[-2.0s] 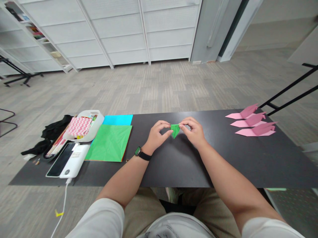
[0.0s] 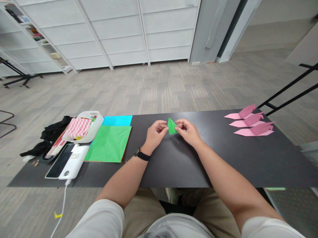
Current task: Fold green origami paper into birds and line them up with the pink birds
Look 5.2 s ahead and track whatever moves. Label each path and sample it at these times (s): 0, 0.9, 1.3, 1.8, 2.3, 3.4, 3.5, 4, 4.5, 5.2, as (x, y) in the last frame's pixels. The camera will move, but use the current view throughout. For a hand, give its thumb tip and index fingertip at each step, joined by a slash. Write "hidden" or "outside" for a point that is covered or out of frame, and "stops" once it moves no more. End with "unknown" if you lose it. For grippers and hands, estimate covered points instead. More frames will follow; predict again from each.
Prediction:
green origami bird: (172, 127) (172, 126) (170, 126) (171, 132) (172, 134) (170, 132) (170, 133) (173, 136) stops
left hand: (168, 128)/(166, 123) (167, 129)/(167, 129) (166, 128)/(166, 128) (167, 129)/(167, 129) (169, 135)/(168, 132) (166, 129)/(167, 129) (167, 129)/(168, 128) (170, 132)/(171, 132) stops
right hand: (175, 129)/(175, 124) (175, 128)/(175, 127) (179, 127)/(176, 122) (175, 132)/(175, 131) (174, 133)/(175, 133) (178, 129)/(174, 125) (181, 125)/(177, 121) (181, 126)/(179, 120) (181, 127)/(181, 125) (181, 126)/(179, 127)

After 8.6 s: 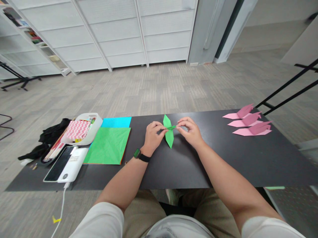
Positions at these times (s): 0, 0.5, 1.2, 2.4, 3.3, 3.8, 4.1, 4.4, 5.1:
green origami bird: (169, 130) (171, 134) (171, 135) (207, 125) (265, 142) (260, 140) stops
left hand: (166, 130)/(166, 130) (168, 132)/(166, 131) (168, 135)/(166, 136) (162, 128)/(164, 126) (162, 128)/(162, 125) (162, 129)/(163, 126) (162, 130)/(164, 127) (163, 130)/(164, 127) (164, 130)/(165, 129)
right hand: (177, 127)/(177, 128) (174, 132)/(174, 132) (175, 135)/(175, 135) (213, 129)/(212, 129) (272, 149)/(272, 148) (266, 146)/(266, 147) stops

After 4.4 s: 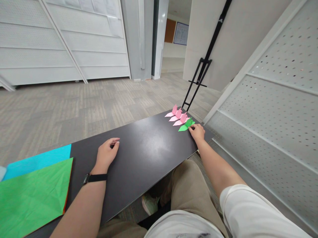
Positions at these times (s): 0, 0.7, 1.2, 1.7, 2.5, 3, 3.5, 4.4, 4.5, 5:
green paper sheet: (34, 194) (34, 194) (34, 194) (34, 194) (34, 194) (34, 194) (27, 196) (26, 197) (24, 198) (55, 185)
left hand: (118, 143)/(119, 140) (119, 143)/(121, 142) (118, 143)/(120, 142) (116, 142)/(118, 141) (116, 142)/(118, 138) (101, 143)/(101, 137) (64, 199)/(48, 200) (43, 209)/(31, 199) (37, 211)/(26, 201) (95, 178)/(89, 169)
right hand: (190, 128)/(190, 128) (190, 128)/(190, 128) (195, 128)/(195, 128) (169, 126)/(168, 126) (138, 129)/(137, 128) stops

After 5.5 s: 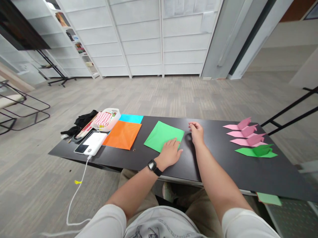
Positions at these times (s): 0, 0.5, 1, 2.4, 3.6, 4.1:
green paper sheet: (164, 137) (170, 139) (174, 140) stops
left hand: (181, 150)/(180, 144) (170, 141)/(173, 137) (173, 142)/(175, 138) (173, 140)/(174, 132) (173, 149)/(172, 137) (168, 148)/(169, 137)
right hand: (191, 124)/(190, 124) (194, 124)/(192, 123) (194, 123)/(193, 123) (181, 138)/(182, 130) (179, 145)/(178, 134) (183, 149)/(183, 138)

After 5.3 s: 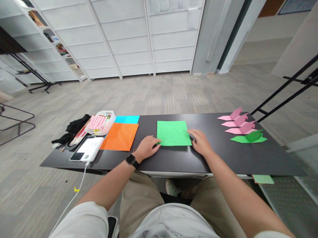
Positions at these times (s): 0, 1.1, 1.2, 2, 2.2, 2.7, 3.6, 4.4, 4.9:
left hand: (160, 145)/(161, 143) (161, 137)/(160, 137) (161, 137)/(160, 138) (160, 140)/(158, 140) (159, 138)/(156, 125) (178, 138)/(181, 133) (177, 137)/(178, 131) stops
right hand: (194, 141)/(186, 130) (190, 137)/(187, 137) (189, 137)/(187, 137) (190, 139)/(192, 126) (189, 137)/(193, 124) (189, 138)/(190, 126) (188, 135)/(187, 129) stops

